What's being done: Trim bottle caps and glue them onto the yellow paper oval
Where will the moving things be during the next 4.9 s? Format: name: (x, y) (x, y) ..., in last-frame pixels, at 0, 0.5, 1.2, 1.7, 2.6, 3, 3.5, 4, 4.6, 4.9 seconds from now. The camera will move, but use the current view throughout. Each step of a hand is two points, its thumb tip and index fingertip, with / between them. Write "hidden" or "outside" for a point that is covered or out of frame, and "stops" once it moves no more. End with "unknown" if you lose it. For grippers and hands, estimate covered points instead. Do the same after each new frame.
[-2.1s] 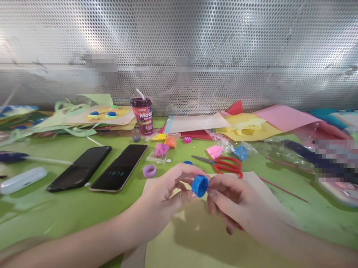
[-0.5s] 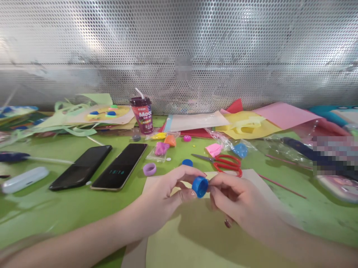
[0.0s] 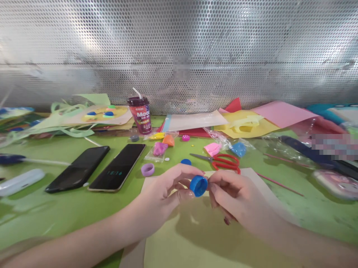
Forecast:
left hand: (190, 188)/(202, 177) (192, 187)/(202, 176) (185, 189)/(204, 181) (181, 190)/(206, 184) (186, 190)/(208, 188) (185, 193)/(208, 189) (185, 189)/(207, 187) (187, 187)/(206, 185) (188, 187)/(207, 187) (185, 186)/(205, 183)
right hand: (208, 189)/(208, 196) (207, 184)/(209, 194) (207, 186)/(205, 205) stops

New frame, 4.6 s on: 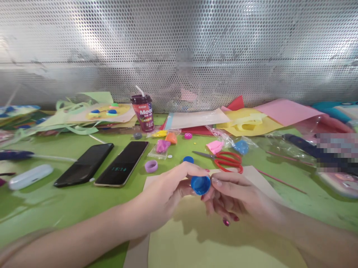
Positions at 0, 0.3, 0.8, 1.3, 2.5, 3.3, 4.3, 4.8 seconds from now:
blue bottle cap: (200, 185) (200, 185) (201, 186) (201, 187) (197, 176) (199, 184) stops
left hand: (191, 183)/(210, 183) (188, 182)/(209, 179) (188, 184)/(207, 182) (190, 185)/(208, 181) (191, 181)/(198, 171) (195, 187)/(202, 182) stops
right hand: (210, 181)/(209, 201) (209, 183)/(208, 201) (212, 183)/(209, 203) (212, 186)/(209, 202) (204, 192)/(208, 210) (207, 188)/(213, 210) (206, 187)/(208, 207) (206, 186)/(207, 205)

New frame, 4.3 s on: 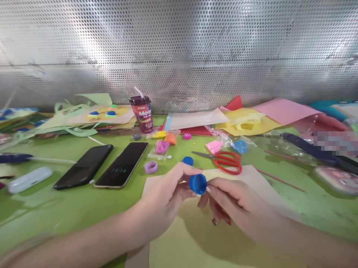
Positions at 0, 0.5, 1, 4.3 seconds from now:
blue bottle cap: (198, 183) (198, 184) (199, 181) (197, 196)
left hand: (191, 186)/(204, 181) (190, 185)/(204, 181) (193, 188)/(201, 177) (198, 204)/(199, 203)
right hand: (206, 187)/(207, 207) (205, 186)/(206, 205) (213, 183)/(214, 195) (218, 173)/(206, 171)

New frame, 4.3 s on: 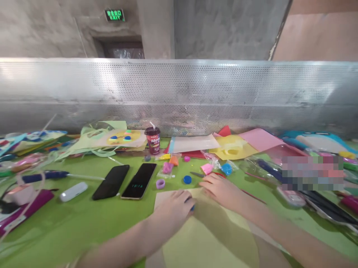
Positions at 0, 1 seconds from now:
blue bottle cap: (192, 205) (177, 199)
left hand: (192, 210)/(193, 211) (176, 207)/(187, 207)
right hand: (206, 188)/(198, 187) (195, 185)/(188, 182)

